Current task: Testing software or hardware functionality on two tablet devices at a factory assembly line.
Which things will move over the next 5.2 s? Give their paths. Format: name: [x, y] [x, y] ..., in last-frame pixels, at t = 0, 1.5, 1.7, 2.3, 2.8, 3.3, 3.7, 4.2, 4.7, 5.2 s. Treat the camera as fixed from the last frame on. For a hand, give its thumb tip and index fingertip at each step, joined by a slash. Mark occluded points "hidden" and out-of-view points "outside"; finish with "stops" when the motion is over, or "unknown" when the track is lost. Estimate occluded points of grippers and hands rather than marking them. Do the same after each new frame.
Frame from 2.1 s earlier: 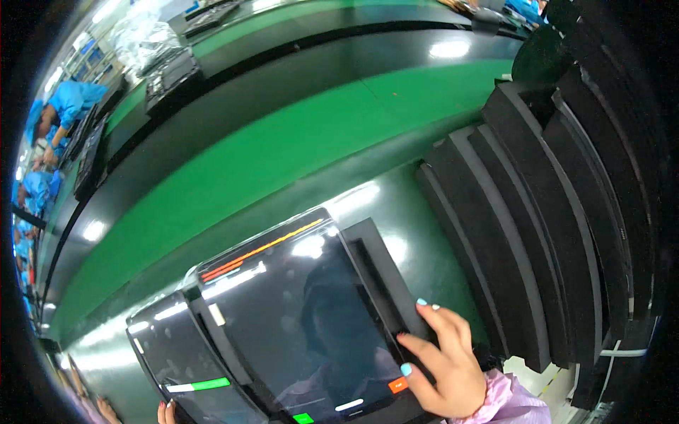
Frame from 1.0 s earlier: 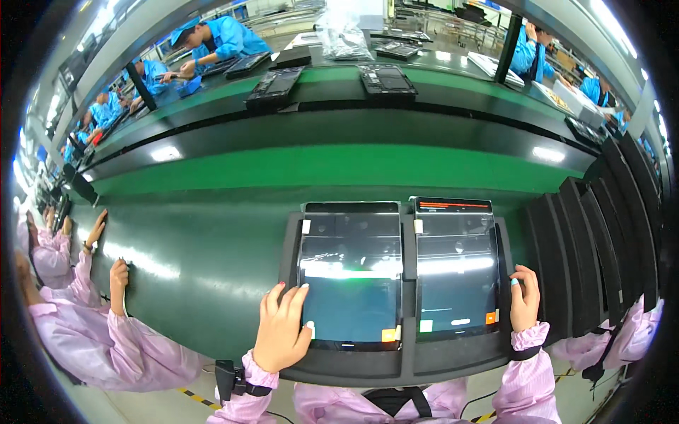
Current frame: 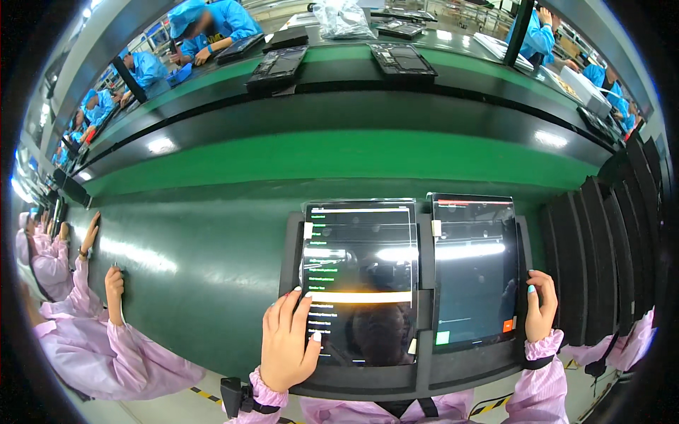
left hand: [316, 338]/[308, 299] [312, 333]/[313, 302] [312, 332]/[313, 301] [313, 332]/[315, 302] [313, 332]/[314, 302] [310, 333]/[310, 301] [310, 334]/[309, 301] [303, 345]/[296, 297] [307, 346]/[302, 300] [301, 345]/[305, 313]
right hand: [533, 292]/[531, 286] [513, 279]/[518, 262] [512, 265]/[505, 269] [525, 248]/[517, 266] [518, 210]/[513, 228] [526, 225]/[511, 224] [512, 224]/[510, 213] [539, 236]/[545, 224] [513, 306]/[512, 299] [500, 319]/[497, 313]

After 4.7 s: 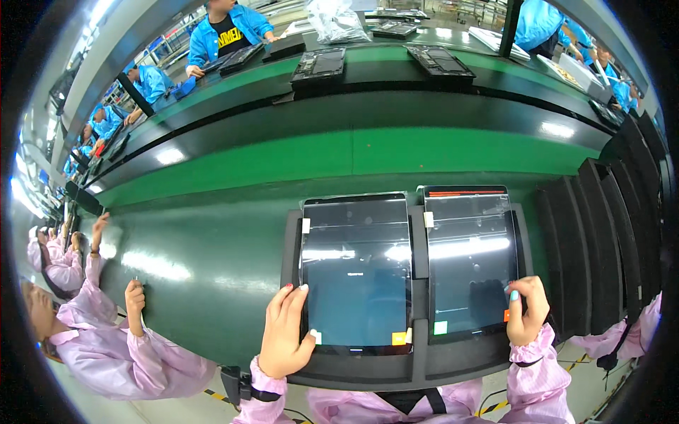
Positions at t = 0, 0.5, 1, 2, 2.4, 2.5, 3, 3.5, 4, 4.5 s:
left hand: [311, 336]/[306, 292] [305, 335]/[309, 305] [300, 337]/[287, 301] [295, 334]/[275, 302] [295, 329]/[275, 297] [295, 327]/[274, 295] [288, 329]/[272, 294] [293, 329]/[283, 294] [303, 339]/[298, 297] [303, 339]/[295, 296]
right hand: [514, 297]/[512, 289] [501, 310]/[498, 303] [502, 314]/[500, 306] [474, 354]/[468, 345] [491, 372]/[497, 366] [497, 372]/[505, 374] [462, 370]/[455, 357] [468, 342]/[468, 333] [468, 328]/[466, 320] [471, 325]/[467, 315]

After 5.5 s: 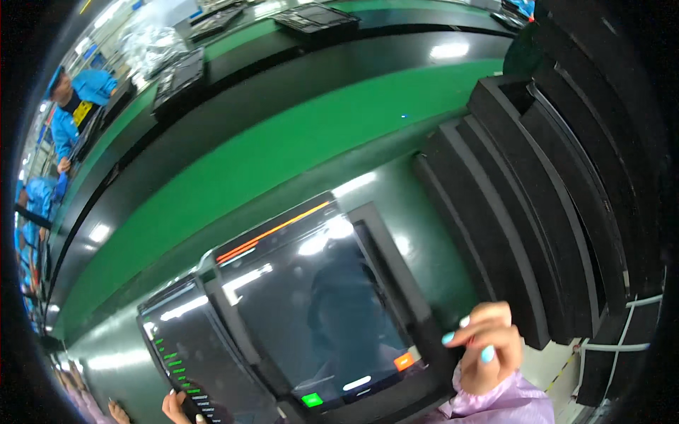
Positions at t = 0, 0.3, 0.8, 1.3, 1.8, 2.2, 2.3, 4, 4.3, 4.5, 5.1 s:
black foam tablet tray: [249, 344] [249, 344] [249, 344] [249, 344] [249, 344] [249, 344] [249, 344] [138, 403] [131, 423] hidden hidden
black tablet: [316, 305] [316, 305] [316, 305] [316, 305] [316, 305] [316, 305] [316, 305] [131, 399] outside hidden hidden
left hand: [199, 416]/[171, 394] [196, 418]/[168, 396] [200, 416]/[173, 394] [204, 402]/[181, 380] [205, 402]/[187, 385] [191, 398]/[171, 387] [194, 392]/[178, 383] [175, 419]/[158, 408] outside/[207, 416] [236, 420]/[212, 420] outside
right hand: [486, 351]/[470, 349] [497, 382]/[485, 374] [462, 336]/[454, 340] [405, 335]/[400, 330] [357, 391]/[347, 388] [349, 399]/[338, 394] [348, 399]/[333, 394] unknown

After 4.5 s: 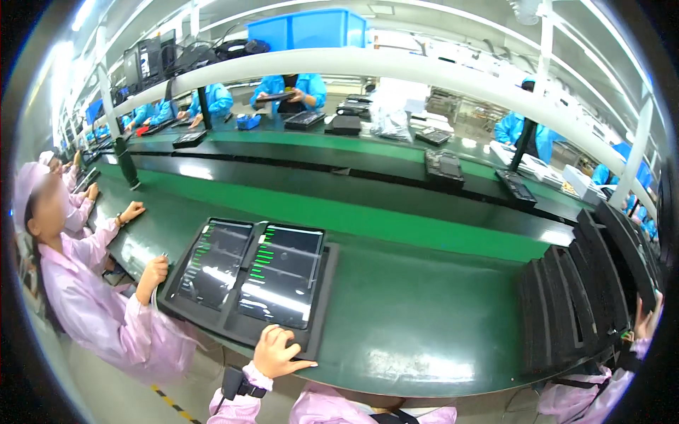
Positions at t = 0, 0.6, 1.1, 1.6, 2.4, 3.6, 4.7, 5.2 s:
black foam tablet tray: [628, 254] [613, 284] [543, 322] [409, 332] [424, 325] stops
black tablet: hidden [610, 286] [498, 325] [363, 328] [380, 321] stops
left hand: [315, 363]/[294, 350] [502, 344]/[518, 333] [406, 363]/[408, 342] [306, 346]/[301, 321] [396, 287]/[389, 280] [358, 275]/[352, 262] [353, 277]/[350, 261] [352, 277]/[348, 262]

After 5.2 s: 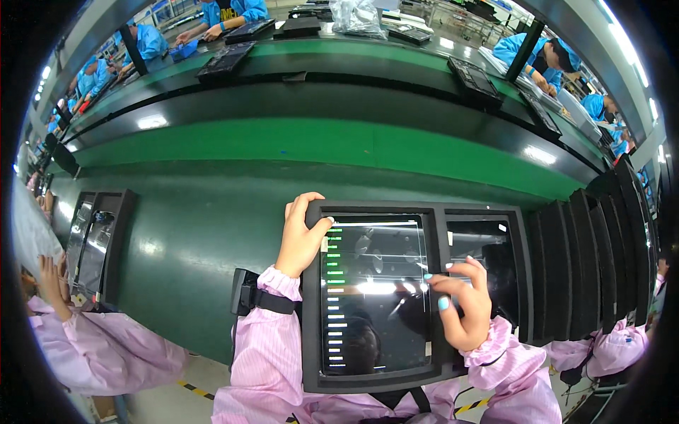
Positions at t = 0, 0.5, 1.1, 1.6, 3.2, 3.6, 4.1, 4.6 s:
right hand: [433, 306]/[430, 288] [412, 308]/[412, 304] [414, 320]/[407, 313] [408, 314]/[399, 299] [431, 245]/[422, 243] [423, 195]/[411, 209] [412, 216]/[401, 220] [406, 215]/[406, 204]

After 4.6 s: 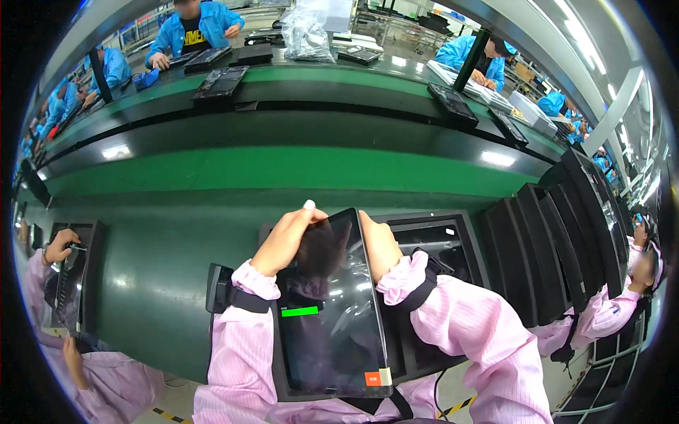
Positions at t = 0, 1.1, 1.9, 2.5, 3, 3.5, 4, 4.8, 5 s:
black tablet: [331, 305] [328, 306] [329, 282] [324, 284] [328, 282] [330, 280] [332, 279] [328, 280] [325, 279]
left hand: [312, 205]/[328, 222] [299, 217]/[294, 232] [267, 187]/[281, 198] [262, 189]/[278, 199] [265, 189]/[283, 205] [268, 185]/[286, 202] [268, 185]/[285, 201] [267, 190]/[276, 210] [261, 195]/[265, 209]
right hand: [356, 231]/[356, 221] [332, 219]/[338, 230] [282, 217]/[292, 210] [282, 222]/[290, 212] [336, 255]/[338, 201] [368, 275]/[374, 219] [358, 385]/[342, 374] [349, 384]/[338, 358] [349, 360]/[337, 328]

